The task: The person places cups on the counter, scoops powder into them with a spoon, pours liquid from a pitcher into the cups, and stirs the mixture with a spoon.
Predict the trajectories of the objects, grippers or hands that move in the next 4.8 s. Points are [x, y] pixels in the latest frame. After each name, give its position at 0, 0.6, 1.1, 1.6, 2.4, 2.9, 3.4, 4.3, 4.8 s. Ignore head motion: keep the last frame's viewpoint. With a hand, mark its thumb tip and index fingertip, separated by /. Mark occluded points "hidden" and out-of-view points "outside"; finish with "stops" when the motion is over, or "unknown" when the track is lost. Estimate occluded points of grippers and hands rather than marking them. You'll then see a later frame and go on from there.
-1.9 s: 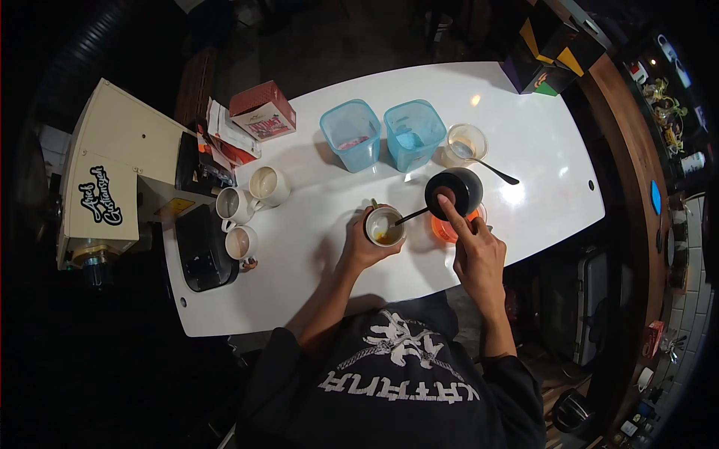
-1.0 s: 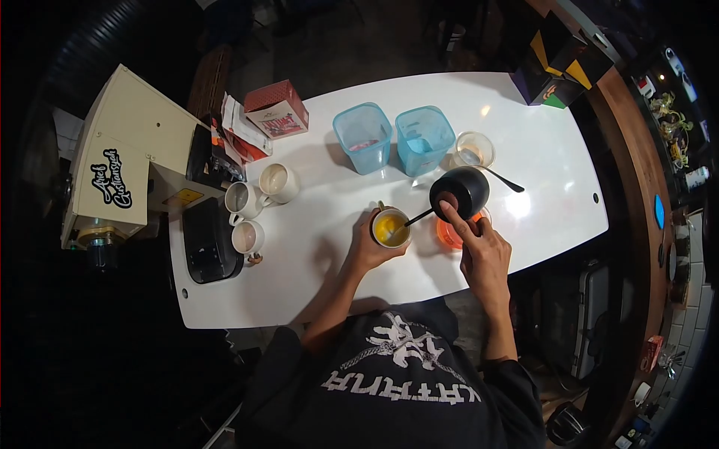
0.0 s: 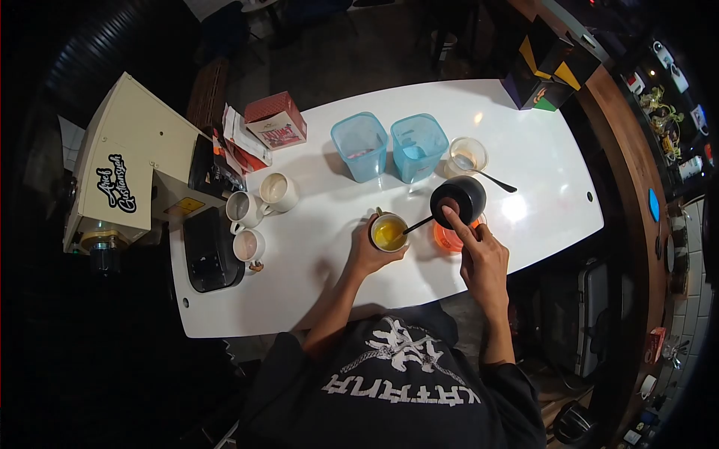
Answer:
black gooseneck kettle: [457, 201] [458, 203] [456, 204] [459, 204] [457, 206] [525, 245] [522, 231] [527, 214] [527, 214]
large black long-handled spoon: [484, 174] [484, 174] [484, 174] [484, 174] [484, 174] [484, 174] [484, 174] [488, 162] [488, 143]
left hand: [406, 246]/[393, 224] [406, 248]/[396, 222] [407, 246]/[393, 222] [407, 246]/[394, 221] [406, 247]/[396, 223] [406, 245]/[392, 219] [406, 245]/[395, 220] [410, 238]/[399, 208] [410, 236]/[400, 206]
right hand: [468, 245]/[448, 208] [469, 248]/[449, 209] [466, 246]/[452, 204] [465, 246]/[460, 201] [463, 244]/[466, 199] [531, 278]/[549, 238] [520, 253]/[543, 230] [504, 169]/[502, 166] [525, 147]/[521, 147]

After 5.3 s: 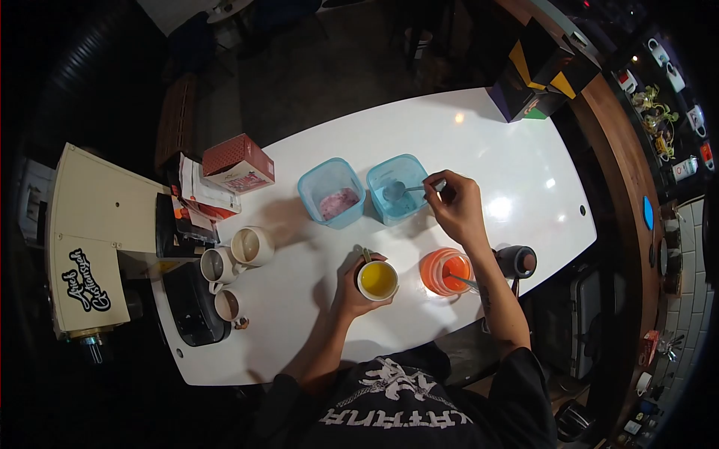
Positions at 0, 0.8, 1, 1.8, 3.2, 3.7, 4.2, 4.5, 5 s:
large black long-handled spoon: [415, 189] [429, 194] [440, 197] [438, 205] [445, 204] [448, 203] [453, 207] [456, 244] [455, 266]
right hand: [429, 186]/[429, 185] [453, 191]/[449, 187] [468, 198]/[464, 195] [471, 209]/[465, 205] [483, 209]/[475, 203] [490, 209]/[480, 202] [497, 216]/[486, 209] [509, 248]/[497, 241] [496, 273]/[485, 266]

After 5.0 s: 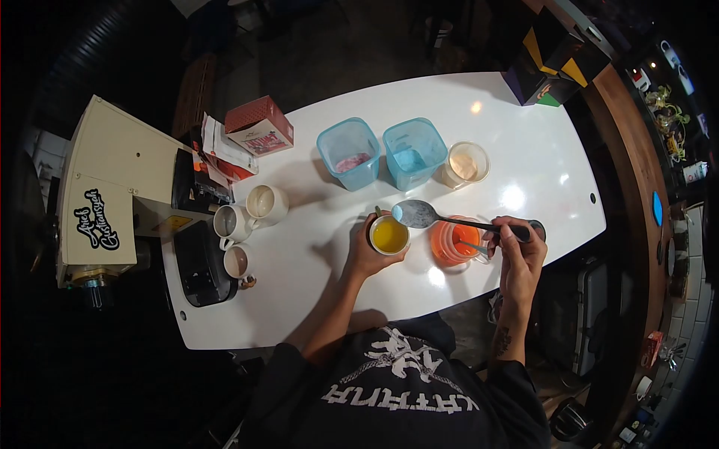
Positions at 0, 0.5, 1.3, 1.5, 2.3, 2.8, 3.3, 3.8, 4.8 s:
large black long-handled spoon: [465, 222] [446, 229] [459, 222] [483, 193] [422, 166] [432, 160] stops
large cream mug: [266, 203] [266, 203] [266, 203] [266, 203] [266, 203] [266, 203] [270, 204] [311, 241] [328, 258]
left hand: [407, 248]/[390, 217] [407, 249]/[389, 216] [407, 248]/[393, 217] [407, 248]/[392, 218] [400, 264]/[377, 215] [275, 211]/[248, 190] [283, 215]/[249, 187] [325, 257]/[300, 221] [402, 257]/[379, 215]
right hand: [505, 227]/[494, 221] [479, 238]/[472, 229] [494, 234]/[488, 226] [525, 210]/[515, 202] [433, 163]/[432, 161] [475, 202]/[479, 174] [500, 245]/[507, 237] [480, 249]/[483, 245] [502, 264]/[498, 253]

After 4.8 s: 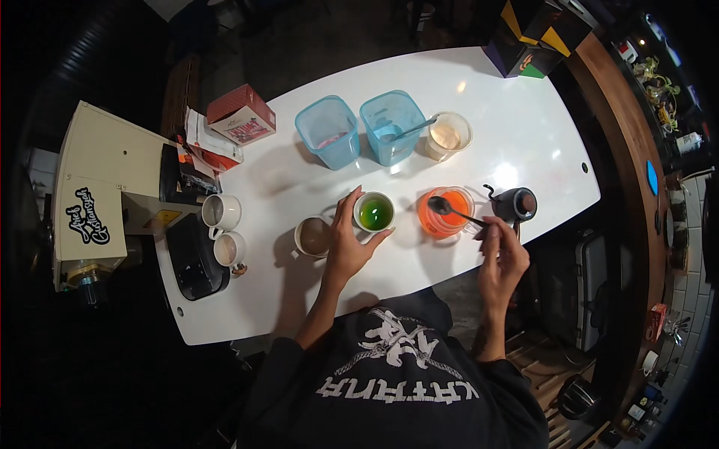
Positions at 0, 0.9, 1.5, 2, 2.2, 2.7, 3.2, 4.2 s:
small metal spoon: [461, 214] [390, 226] [394, 216] [391, 214] [383, 224] [387, 219] [390, 218] [386, 212]
left hand: [387, 230]/[361, 188] [392, 242]/[367, 196] [394, 242]/[367, 195] [395, 246]/[368, 199] [392, 244]/[360, 201] [396, 243]/[362, 213] [398, 245]/[364, 200] [408, 235]/[375, 204]
right hand: [490, 229]/[485, 218] [396, 231]/[393, 221] [401, 222]/[399, 214] [397, 223]/[394, 214] [393, 233]/[386, 222] [401, 229]/[391, 217] [398, 231]/[389, 215] [398, 222]/[387, 211]

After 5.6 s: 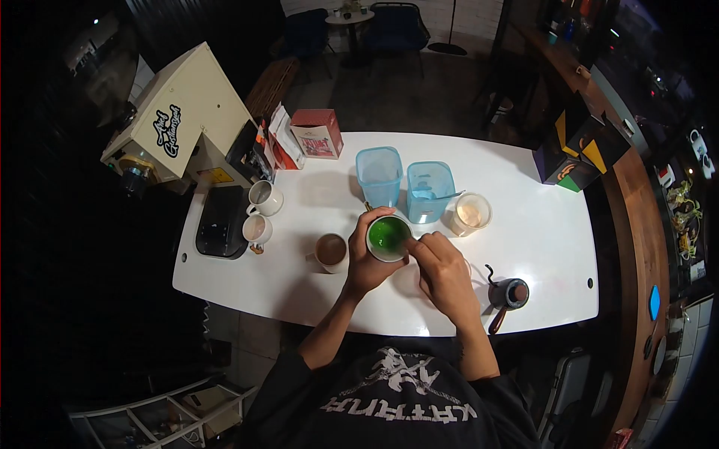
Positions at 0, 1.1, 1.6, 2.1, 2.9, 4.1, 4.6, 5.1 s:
small white cup with gold handle: [389, 238] [399, 253] stops
large black long-handled spoon: [442, 198] [442, 198] [442, 198] [442, 198] [438, 197] [449, 184] [442, 188] [442, 189]
small metal spoon: [400, 240] [447, 272] [464, 283] [458, 282] [462, 275] stops
large cream mug: [330, 253] [330, 253] [330, 253] [330, 253] [333, 253] [347, 248] [339, 245] [312, 241]
left hand: [411, 253]/[388, 212] [416, 268]/[405, 235] [413, 265]/[401, 236] [416, 264]/[399, 232] [348, 266]/[321, 227] [360, 260]/[337, 225] [351, 254]/[321, 225] [299, 261]/[298, 215]
right hand: [422, 260]/[409, 241] [479, 284]/[477, 276] [479, 287]/[478, 283] [469, 278]/[474, 276] [449, 194]/[451, 191] [465, 189]/[461, 184] [453, 187]/[451, 183] [458, 187]/[455, 183]

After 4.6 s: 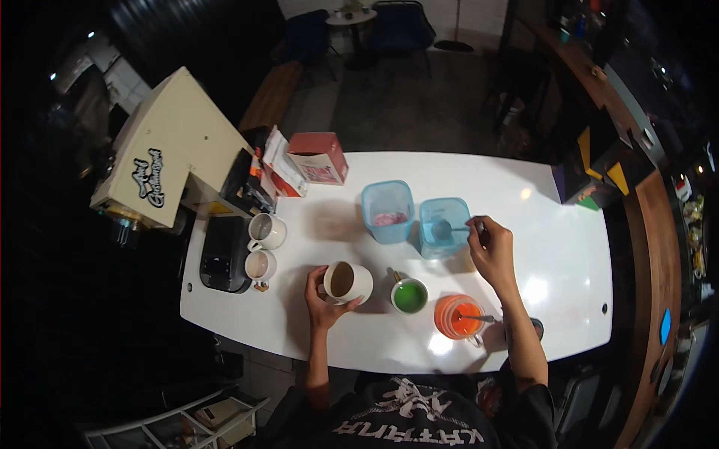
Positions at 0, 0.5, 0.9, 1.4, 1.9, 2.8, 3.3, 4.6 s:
large black long-handled spoon: [458, 229] [458, 230] [457, 231] [463, 232] [460, 229] [482, 230] [506, 238] [528, 261]
large cream mug: [347, 283] [313, 293] [313, 302] [313, 301] [332, 286] [346, 288] [365, 282] [350, 290]
left hand: [360, 298]/[327, 267] [303, 322]/[300, 265] [293, 324]/[305, 281] [283, 308]/[312, 274] [302, 282]/[336, 259] [315, 280]/[353, 263] [330, 272]/[364, 258] [322, 277]/[353, 261]
right hand: [472, 230]/[469, 224] [476, 229]/[473, 225] [472, 221]/[469, 225] [477, 226]/[473, 225] [473, 226]/[470, 225] [510, 227]/[501, 229] [558, 236]/[543, 235] [542, 269]/[540, 261]

